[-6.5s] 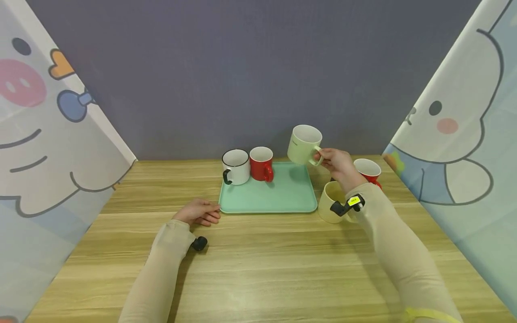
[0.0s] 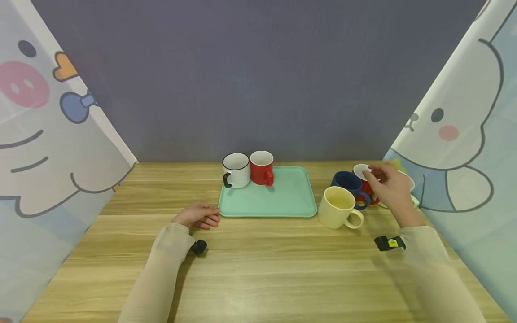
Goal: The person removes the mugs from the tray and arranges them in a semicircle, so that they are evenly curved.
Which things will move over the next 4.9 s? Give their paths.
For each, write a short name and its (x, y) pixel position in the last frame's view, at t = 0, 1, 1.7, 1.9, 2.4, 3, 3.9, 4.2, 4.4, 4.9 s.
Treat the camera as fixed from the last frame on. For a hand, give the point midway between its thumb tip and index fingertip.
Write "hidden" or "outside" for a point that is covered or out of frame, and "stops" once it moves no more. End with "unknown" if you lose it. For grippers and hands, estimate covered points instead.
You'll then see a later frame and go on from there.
red mug with white interior: (262, 168) (262, 168) (262, 168) (262, 167) (261, 167) (261, 168) (266, 165) (272, 161) (275, 159) (285, 156)
right hand: (372, 170) (278, 178) (266, 173) (265, 174) (264, 174) (264, 174) (272, 172) (279, 167) (284, 164) (296, 161)

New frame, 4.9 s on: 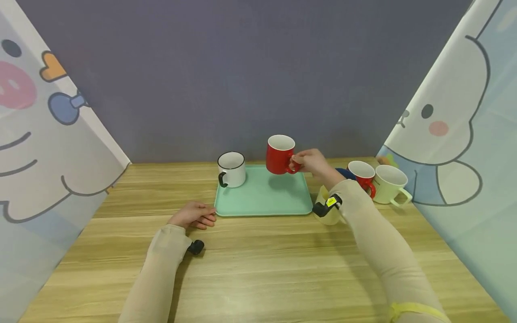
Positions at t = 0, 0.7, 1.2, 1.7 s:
red mug with white interior: (280, 154) (300, 152) (328, 149) (355, 149)
right hand: (291, 159) (315, 156) (341, 155) (373, 154)

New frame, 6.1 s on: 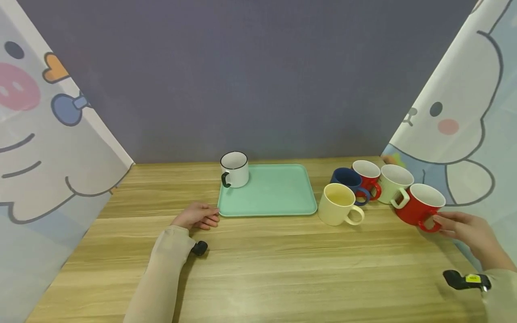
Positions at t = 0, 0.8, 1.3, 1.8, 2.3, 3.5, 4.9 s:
right hand: (444, 219) (396, 178) (332, 172) (284, 181) (251, 186) (221, 179) (248, 173)

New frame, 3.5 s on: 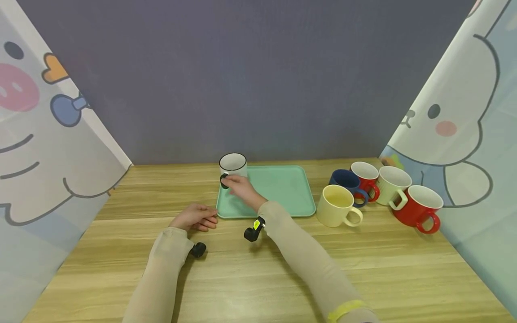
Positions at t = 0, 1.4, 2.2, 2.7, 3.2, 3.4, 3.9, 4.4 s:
white mug with black rim and handle: (233, 169) (242, 170) (250, 168) (261, 162) (274, 159) (282, 158) (310, 161) (345, 159)
right hand: (219, 180) (247, 174) (259, 168) (274, 161) (293, 158) (302, 158) (334, 159) (374, 162)

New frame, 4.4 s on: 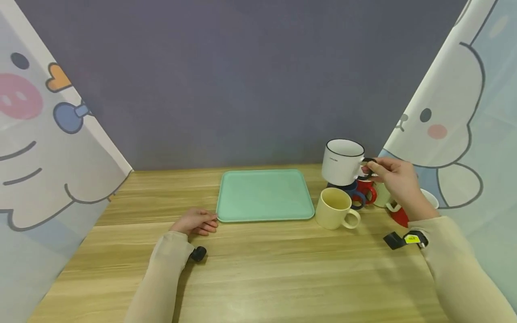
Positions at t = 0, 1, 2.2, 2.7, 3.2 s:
white mug with black rim and handle: (343, 162) (426, 189) hidden (467, 236) hidden
right hand: (370, 164) (468, 201) unknown

